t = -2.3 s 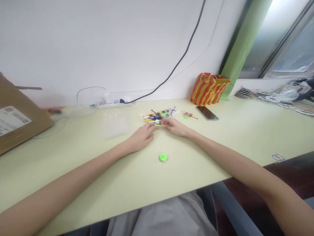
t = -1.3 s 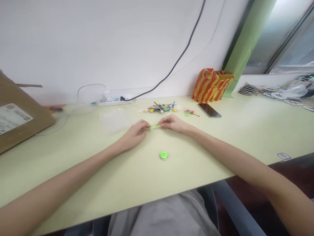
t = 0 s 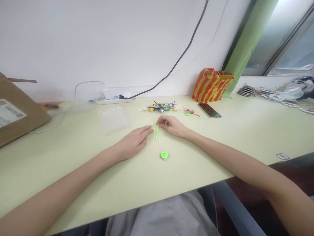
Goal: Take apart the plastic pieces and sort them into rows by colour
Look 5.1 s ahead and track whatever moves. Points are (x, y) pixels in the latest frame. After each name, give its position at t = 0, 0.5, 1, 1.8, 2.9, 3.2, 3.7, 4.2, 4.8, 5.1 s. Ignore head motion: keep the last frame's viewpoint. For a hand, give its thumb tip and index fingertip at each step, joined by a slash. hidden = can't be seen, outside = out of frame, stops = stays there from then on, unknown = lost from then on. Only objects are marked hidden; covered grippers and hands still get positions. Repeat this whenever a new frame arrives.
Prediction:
green plastic stick: (188, 113) (188, 113) (188, 113) (188, 113) (187, 112) (185, 119) (182, 117) (165, 124) (164, 120) (154, 129)
round green plastic piece: (187, 115) (187, 115) (187, 115) (187, 115) (187, 114) (186, 121) (177, 121) (164, 122) (164, 120) (152, 129)
left hand: (147, 139)/(154, 132) (147, 139)/(154, 131) (147, 139)/(155, 132) (147, 139)/(154, 132) (146, 139)/(153, 131) (148, 138)/(157, 128) (150, 138)/(159, 132) (149, 138)/(159, 133) (152, 136)/(159, 125) (156, 132)/(159, 126)
right hand: (160, 125)/(157, 126) (158, 129)/(156, 133) (161, 129)/(157, 133) (156, 129)/(157, 130) (187, 112)/(190, 115) (182, 118)/(187, 121) (178, 120)/(179, 122) (161, 117)/(165, 121) (162, 114)/(165, 119) (152, 121)/(153, 129)

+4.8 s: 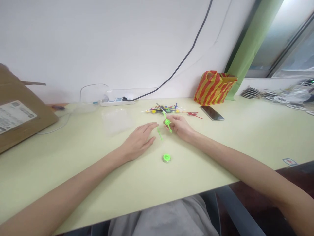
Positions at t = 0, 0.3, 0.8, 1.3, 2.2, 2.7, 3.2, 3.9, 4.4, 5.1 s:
green plastic stick: (167, 122) (157, 132) (147, 126) (151, 133) (158, 133) (159, 129) (171, 124) (170, 126) stops
round green plastic piece: (167, 122) (155, 131) (145, 123) (149, 137) (155, 136) hidden hidden hidden hidden hidden
left hand: (155, 138)/(161, 127) (159, 134)/(161, 128) (151, 125)/(151, 128) (155, 129)/(153, 129) (157, 132)/(153, 134) (153, 129)/(149, 130) (150, 128)/(146, 127) stops
right hand: (165, 116)/(167, 122) (155, 123)/(155, 131) (159, 129)/(147, 119) (157, 129)/(154, 127) (154, 135)/(160, 133) (157, 129)/(161, 130) (172, 124)/(172, 126) (172, 126)/(172, 128) stops

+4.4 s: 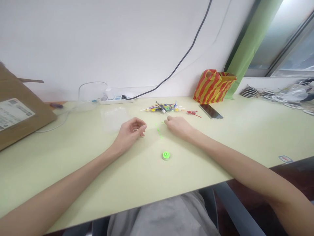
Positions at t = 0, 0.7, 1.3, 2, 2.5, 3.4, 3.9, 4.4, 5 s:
green plastic stick: (169, 125) (168, 126) (160, 129) (160, 130) stops
left hand: (149, 126)/(145, 127) (149, 128)/(146, 128) (150, 128)/(147, 128) (150, 128)/(148, 128) (150, 128)/(147, 128) (150, 129)/(148, 129) (150, 129)/(148, 128) (151, 129)/(148, 129) (152, 133)/(149, 125)
right hand: (170, 125)/(169, 127) (171, 125)/(169, 127) (164, 128)/(163, 130) (162, 129)/(162, 130) (162, 129)/(160, 129) (159, 129)/(158, 131) (159, 129)/(157, 131) (161, 129)/(160, 130) (158, 126)/(156, 127)

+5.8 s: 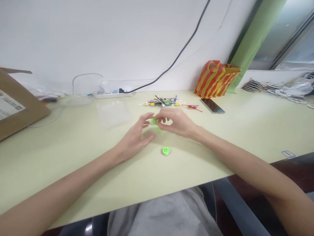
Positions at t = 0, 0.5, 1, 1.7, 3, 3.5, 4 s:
round green plastic piece: (166, 151) (158, 142) stops
round green plastic piece: (154, 122) (170, 140) (165, 142) stops
left hand: (155, 134)/(156, 116) (160, 146)/(160, 146) (158, 145)/(160, 141) (157, 138)/(164, 133) (154, 139)/(163, 132) (152, 137)/(160, 130) (147, 133)/(156, 125)
right hand: (160, 121)/(158, 123) (173, 140)/(172, 141) (175, 114)/(173, 114) (171, 103)/(169, 100) (171, 103)/(168, 104) (175, 97)/(174, 98) (181, 92)/(179, 96)

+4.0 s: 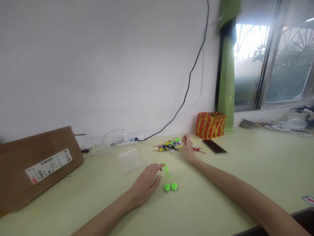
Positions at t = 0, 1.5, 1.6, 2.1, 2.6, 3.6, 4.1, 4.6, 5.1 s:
green plastic stick: (183, 142) (164, 168) (165, 169) (172, 162) (178, 160) (172, 165) (172, 166) (172, 166) hidden
right hand: (184, 137)/(183, 140) (162, 174)/(165, 171) (164, 176)/(167, 172) (169, 164)/(172, 164) (176, 161)/(178, 165) (173, 164)/(172, 166) (173, 165)/(172, 167) (172, 165)/(172, 167) (166, 167)/(165, 170)

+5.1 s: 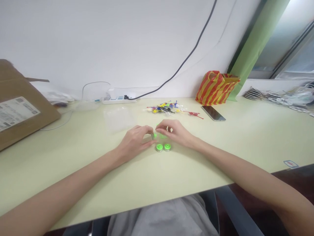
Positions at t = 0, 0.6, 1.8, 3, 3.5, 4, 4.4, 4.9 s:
green plastic stick: hidden hidden hidden (167, 103) (165, 98) (154, 132) stops
round green plastic piece: (155, 136) (153, 136) (173, 145) stops
round green plastic piece: hidden hidden hidden hidden (166, 97) (152, 134) stops
left hand: (156, 140)/(153, 134) (156, 141)/(153, 133) (159, 150)/(164, 147) (156, 144)/(164, 137) (153, 136)/(157, 129) (156, 137)/(153, 137) (157, 140)/(153, 138) (155, 137)/(153, 134)
right hand: (158, 130)/(157, 133) (158, 133)/(155, 135) (173, 134)/(174, 135) (170, 105)/(168, 106) (167, 100)/(166, 101) (153, 136)/(158, 135) (156, 141)/(160, 136) (155, 138)/(157, 132)

